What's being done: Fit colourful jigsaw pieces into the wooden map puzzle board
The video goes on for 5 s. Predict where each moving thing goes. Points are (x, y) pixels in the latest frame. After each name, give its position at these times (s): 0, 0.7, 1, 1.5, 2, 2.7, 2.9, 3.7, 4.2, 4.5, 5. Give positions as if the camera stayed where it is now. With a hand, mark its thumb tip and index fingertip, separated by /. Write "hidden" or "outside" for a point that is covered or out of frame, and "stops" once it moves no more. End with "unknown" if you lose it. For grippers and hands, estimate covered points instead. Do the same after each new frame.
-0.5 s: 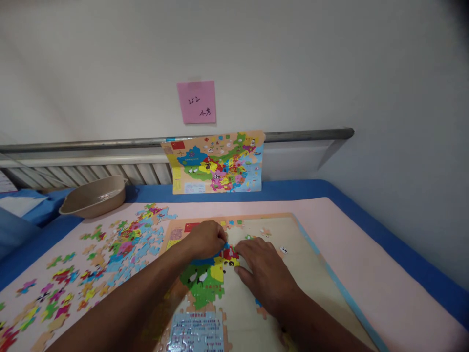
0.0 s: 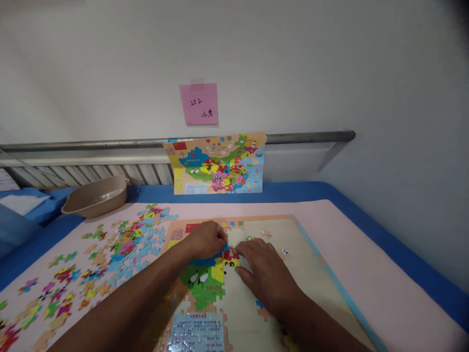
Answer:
left hand: (218, 244)/(225, 251) (218, 245)/(224, 251) (218, 245)/(225, 250) (218, 246)/(224, 249) (218, 245)/(225, 248) (218, 245)/(225, 248) (217, 243)/(223, 247) (213, 261)/(219, 259) (211, 263)/(215, 261) (213, 255)/(215, 257) (216, 268)/(217, 267)

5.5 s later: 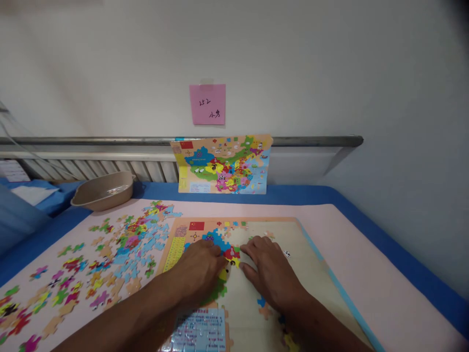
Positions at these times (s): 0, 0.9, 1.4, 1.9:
right hand: (243, 262)/(239, 254) (244, 262)/(240, 255) (251, 247)/(246, 244) (280, 296)/(273, 301)

